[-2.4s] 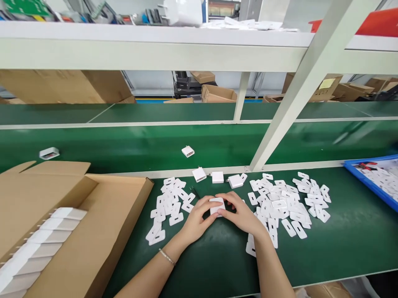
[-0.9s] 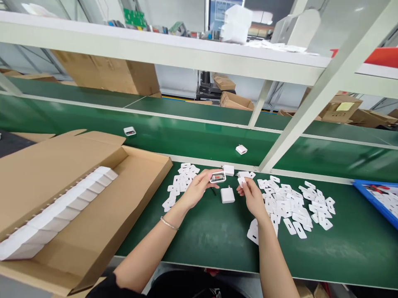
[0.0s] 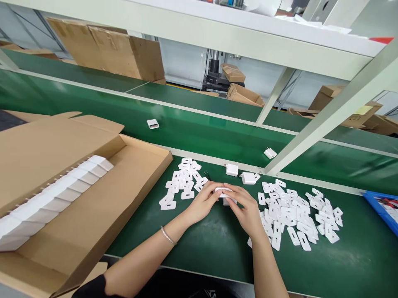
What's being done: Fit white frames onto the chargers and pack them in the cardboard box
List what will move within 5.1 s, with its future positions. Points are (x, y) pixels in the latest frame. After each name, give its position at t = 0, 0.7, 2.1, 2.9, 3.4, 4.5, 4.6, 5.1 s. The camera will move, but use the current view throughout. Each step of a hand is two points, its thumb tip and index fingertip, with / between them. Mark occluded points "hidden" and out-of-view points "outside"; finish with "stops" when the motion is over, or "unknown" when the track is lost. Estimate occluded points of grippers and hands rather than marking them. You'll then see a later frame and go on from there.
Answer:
white charger: (249, 178) (249, 178) (249, 178) (247, 185) (225, 194) (220, 191) (222, 193) (223, 195)
white slotted plastic frame: (223, 190) (226, 200) (231, 200) (228, 200) hidden hidden hidden hidden
white slotted plastic frame: (261, 198) (261, 198) (261, 198) (261, 198) (261, 198) (246, 190) (237, 194) (223, 196)
left hand: (221, 188)/(227, 187) (222, 196)/(234, 191) (228, 200)/(236, 192) (222, 202)/(233, 195) (221, 195)/(227, 188) (215, 195)/(224, 187) (215, 195)/(225, 189) (216, 195)/(227, 190)
right hand: (228, 198)/(220, 192) (232, 195)/(230, 186) (245, 188)/(243, 177) (246, 190)/(250, 178) (231, 197)/(236, 180) (243, 191)/(243, 187) (234, 195)/(233, 188) (224, 198)/(224, 183)

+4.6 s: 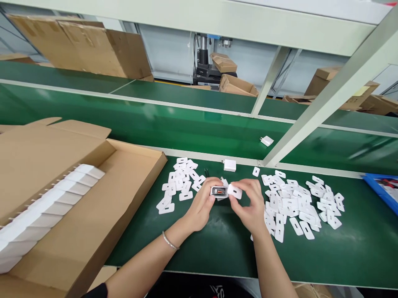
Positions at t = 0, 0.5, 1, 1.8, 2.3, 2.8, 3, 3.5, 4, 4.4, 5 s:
white charger: (219, 191) (220, 194) (223, 194) (226, 196) (225, 195) (225, 188) (224, 185) stops
white charger: (230, 166) (230, 166) (230, 166) (230, 166) (230, 166) (230, 166) (230, 166) (233, 165) (214, 193) (212, 190) (211, 193)
white slotted plastic frame: (235, 191) (221, 195) (224, 200) (227, 204) (225, 203) (226, 196) hidden hidden hidden hidden hidden
white slotted plastic frame: hidden hidden hidden hidden hidden hidden hidden (270, 182) (268, 180) (261, 182) (247, 187)
left hand: (212, 194)/(223, 186) (214, 194)/(225, 188) (218, 200)/(230, 187) (224, 206)/(230, 193) (220, 200)/(229, 194) (225, 195)/(226, 186) (224, 191)/(225, 183) (220, 193)/(214, 175) (219, 196)/(217, 188) (217, 195)/(216, 185) (214, 193)/(212, 187)
right hand: (233, 191)/(231, 185) (222, 197)/(221, 180) (230, 195)/(225, 183) (230, 200)/(226, 186) (222, 200)/(223, 188) (245, 183)/(241, 169) (242, 171)/(241, 162) (231, 169)/(239, 164) (267, 177)/(261, 170) (264, 183)/(263, 180) (249, 183)/(245, 179)

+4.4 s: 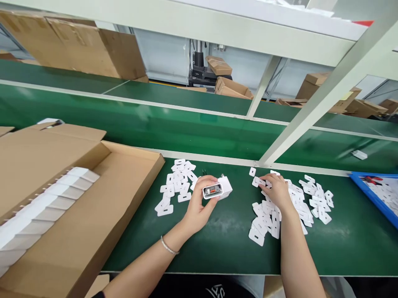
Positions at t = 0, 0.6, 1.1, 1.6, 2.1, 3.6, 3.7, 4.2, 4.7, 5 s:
white charger: (212, 190) (211, 193) (169, 178) (179, 178) (185, 183) (213, 210) (214, 209) (214, 208) stops
white slotted plastic frame: (257, 182) (244, 187) stops
black tweezers: (205, 172) (205, 172) (204, 177) (208, 192) (205, 195) (258, 228) (257, 228) (254, 226) (260, 222) (251, 216)
left hand: (216, 194)/(215, 185) (214, 193)/(212, 187) (182, 177)/(167, 171) (190, 179)/(181, 170) (195, 183)/(187, 173) (224, 204)/(226, 192) stops
right hand: (260, 182)/(259, 180) (246, 183)/(242, 179) (201, 202)/(196, 187) (208, 223)/(203, 207) (200, 216)/(195, 206) (249, 227)/(247, 224) (248, 226)/(246, 223) (244, 223)/(241, 219) (248, 219)/(246, 214) (236, 213)/(235, 208)

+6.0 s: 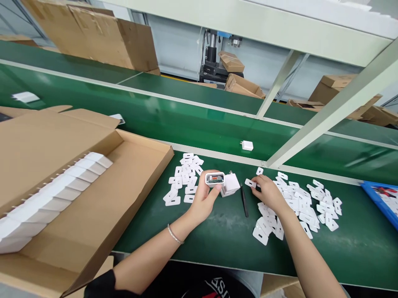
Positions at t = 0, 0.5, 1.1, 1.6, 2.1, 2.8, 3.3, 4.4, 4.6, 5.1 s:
white charger: (215, 178) (220, 190) (222, 188) (225, 191) (224, 189) (228, 188) (232, 178) stops
white slotted plastic frame: (251, 183) (222, 190) (223, 192) (225, 197) (223, 193) (228, 193) hidden hidden hidden hidden
left hand: (220, 183)/(219, 175) (208, 188)/(222, 183) (215, 198)/(226, 184) (221, 197)/(232, 188) (220, 194)/(230, 185) (226, 194)/(234, 183) (234, 185)/(234, 175) (232, 185)/(240, 180) (232, 185)/(239, 180) (231, 188)/(237, 176)
right hand: (254, 185)/(251, 184) (228, 196)/(217, 184) (221, 191)/(219, 181) (229, 193)/(225, 183) (224, 193)/(225, 183) (229, 187)/(229, 182) (239, 178)/(232, 165) (237, 184)/(234, 169) (236, 183)/(233, 169) (235, 187)/(235, 168)

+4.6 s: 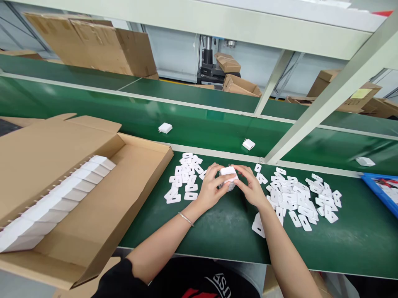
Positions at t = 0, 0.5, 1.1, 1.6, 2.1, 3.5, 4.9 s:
white charger: (230, 188) (230, 188) (230, 188) (227, 190) (226, 189) (121, 173) hidden
white charger: (230, 184) (230, 184) (230, 184) (228, 185) (226, 185) (127, 170) hidden
white charger: (231, 180) (231, 180) (231, 180) (228, 180) (226, 179) (134, 166) (147, 183)
white charger: (228, 174) (229, 174) (228, 173) (228, 173) (229, 173) (137, 163) (151, 180)
left hand: (229, 180)/(236, 175) (228, 183)/(234, 172) (227, 180)/(235, 175) (229, 193)/(221, 161) (227, 191)/(224, 171) (110, 174)/(126, 167) (152, 188)/(156, 172)
right hand: (233, 178)/(230, 165) (232, 182)/(232, 164) (233, 182)/(230, 165) (241, 177)/(237, 161) (222, 176)/(229, 164) (138, 177)/(133, 161) (166, 158)/(167, 147)

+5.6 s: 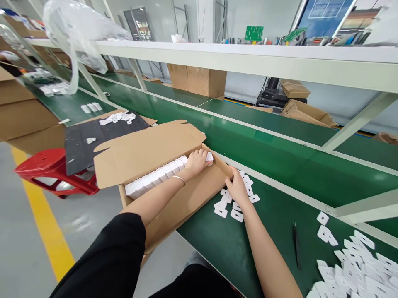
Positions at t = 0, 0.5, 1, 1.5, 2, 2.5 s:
left hand: (211, 161)/(205, 155) (210, 157)/(202, 151) (197, 167)/(191, 148) (199, 163)/(190, 150) (202, 158)/(191, 150) (207, 159)/(192, 149)

